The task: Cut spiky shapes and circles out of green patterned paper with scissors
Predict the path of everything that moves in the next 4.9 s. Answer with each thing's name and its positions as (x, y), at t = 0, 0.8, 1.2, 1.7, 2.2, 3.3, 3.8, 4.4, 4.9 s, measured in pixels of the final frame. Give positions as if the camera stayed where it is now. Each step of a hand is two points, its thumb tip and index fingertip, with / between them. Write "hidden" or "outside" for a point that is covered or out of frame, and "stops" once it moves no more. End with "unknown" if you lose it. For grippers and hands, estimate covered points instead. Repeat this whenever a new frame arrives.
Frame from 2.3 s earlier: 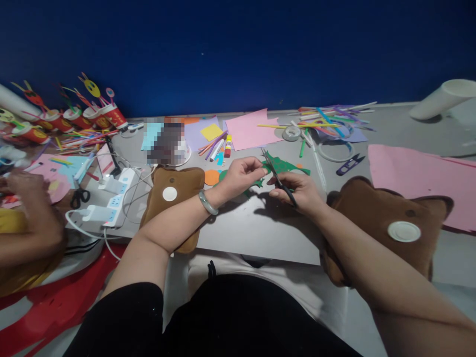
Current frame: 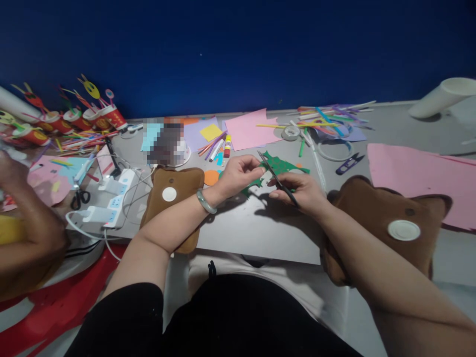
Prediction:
black-handled scissors: (277, 178) (276, 178) (293, 165) (290, 164) (288, 165) (297, 162) stops
small green paper circle: (263, 165) (261, 162) (235, 160) (220, 170) stops
left hand: (272, 168)/(252, 172) (267, 163)/(250, 169) (230, 160)/(227, 166) (227, 167)/(226, 170) (228, 174)/(227, 176) (217, 165)/(223, 166) (223, 173)/(225, 175) (216, 176)/(218, 173) (250, 188)/(248, 189)
right hand: (263, 196)/(270, 188) (262, 191)/(270, 186) (273, 171)/(282, 169) (270, 172)/(279, 170) (270, 173)/(278, 171) (275, 167)/(286, 166) (273, 169)/(284, 167) (273, 169)/(284, 167) (277, 164)/(287, 165)

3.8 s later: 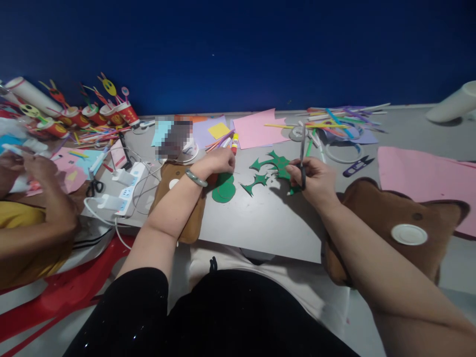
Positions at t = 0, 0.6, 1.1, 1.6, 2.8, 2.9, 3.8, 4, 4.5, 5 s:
black-handled scissors: (303, 162) (301, 161) (305, 160) (306, 160) (300, 163) (301, 162) (338, 149) (335, 149) (287, 170) (280, 173)
spiky green paper scrap: (259, 180) (259, 180) (264, 182) (273, 171) (276, 162) (278, 162) (257, 147) (247, 138) (270, 154) (274, 159)
left hand: (229, 170)/(230, 172) (222, 173)/(224, 170) (255, 185)/(253, 187) (270, 165)/(266, 169) (281, 165)/(268, 165) (278, 163)/(268, 165) (252, 148)/(251, 153) (243, 140)/(241, 144) (269, 155)/(259, 159) (277, 161)/(261, 167)
right hand: (279, 167)/(290, 166) (279, 166)/(290, 166) (282, 162)/(293, 164) (282, 167)/(291, 164) (272, 177)/(286, 167) (271, 177)/(286, 168) (305, 154)/(322, 151) (303, 156)/(318, 152) (270, 183)/(277, 178) (264, 189)/(272, 180)

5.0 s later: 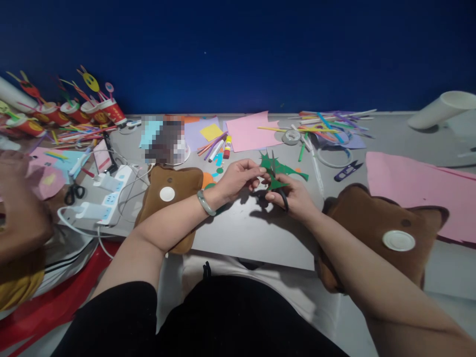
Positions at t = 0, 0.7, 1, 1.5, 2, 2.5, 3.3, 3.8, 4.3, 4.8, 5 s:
black-handled scissors: (274, 178) (283, 176) (282, 174) (273, 182) (276, 178) (274, 180) stops
spiky green paper scrap: (268, 166) (256, 157) (255, 155) (265, 164) (265, 168) (265, 168) (266, 172) (267, 173) (267, 174) (268, 179) (268, 178)
left hand: (271, 167)/(255, 172) (259, 159)/(248, 165) (259, 159)/(245, 164) (272, 167)/(252, 170) (269, 170)/(252, 172) (265, 171)/(250, 172) (271, 176)/(253, 174) (271, 176)/(254, 175) (270, 176)/(253, 173) stops
right hand: (258, 196)/(265, 186) (265, 185)/(272, 181) (266, 181)/(271, 182) (257, 196)/(266, 192) (260, 196)/(270, 191) (261, 195)/(270, 192) (259, 197)/(270, 196) (260, 198)/(269, 193) stops

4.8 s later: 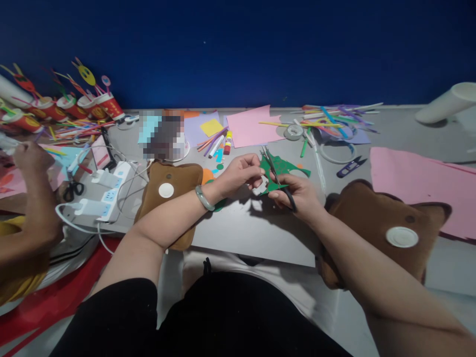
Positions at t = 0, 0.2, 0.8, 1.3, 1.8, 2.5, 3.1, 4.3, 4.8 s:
black-handled scissors: (277, 178) (277, 178) (276, 180) (276, 180) (278, 180) (278, 180) (279, 179) (280, 180) (291, 172)
spiky green paper scrap: (269, 175) (269, 174) (267, 183) (265, 184) (260, 183) (258, 184) (255, 182) (263, 167) (264, 165)
left hand: (269, 171)/(252, 167) (272, 170)/(252, 168) (283, 168)/(256, 174) (278, 168)/(256, 173) (277, 167)/(255, 173) (282, 169)/(255, 173) (278, 166)/(255, 172) (269, 168)/(249, 171) (277, 167)/(252, 172)
right hand: (260, 195)/(269, 186) (260, 194)/(270, 186) (260, 198)/(269, 187) (262, 198)/(270, 188) (262, 197)/(270, 188) (263, 198)/(271, 188) (264, 197)/(273, 188) (264, 196)/(274, 189) (270, 182)/(281, 177)

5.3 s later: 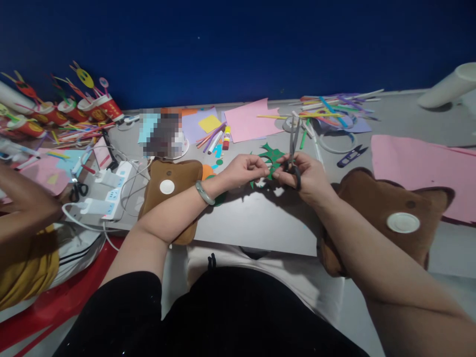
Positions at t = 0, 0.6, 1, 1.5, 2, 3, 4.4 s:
black-handled scissors: (292, 157) (300, 152) (291, 157) (273, 169) stops
spiky green paper scrap: (272, 159) (272, 157) (266, 153) (260, 155) (261, 155) (262, 151) (262, 151)
left hand: (278, 170)/(263, 172) (284, 167)/(266, 171) (274, 154)/(257, 159) (274, 157)/(261, 166) (274, 158)/(265, 166) (271, 159)/(256, 157) (271, 159)/(256, 158)
right hand: (267, 176)/(280, 163) (269, 165)/(285, 157) (269, 166)/(278, 162) (255, 182)/(267, 177) (254, 182)/(268, 179) stops

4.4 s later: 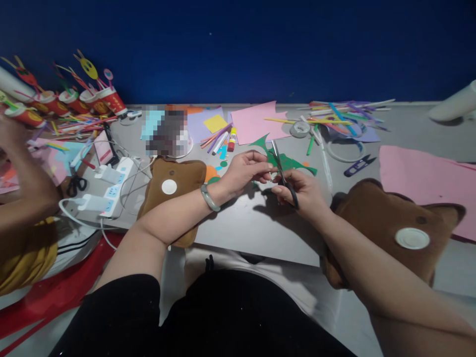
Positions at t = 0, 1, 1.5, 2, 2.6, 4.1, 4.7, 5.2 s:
spiky green paper scrap: (270, 155) (272, 153) (273, 152) (272, 153) (275, 152) (281, 156) stops
left hand: (278, 164)/(262, 161) (279, 162)/(263, 160) (275, 160)/(264, 158) (285, 160)/(264, 165) (276, 163)/(262, 165) (273, 168)/(263, 169) (273, 166)/(262, 167) (270, 169)/(262, 171)
right hand: (263, 188)/(277, 185) (268, 192)/(280, 186) (268, 191)/(280, 186) (266, 194)/(279, 186) (270, 196)/(280, 187) (273, 201)/(283, 189) stops

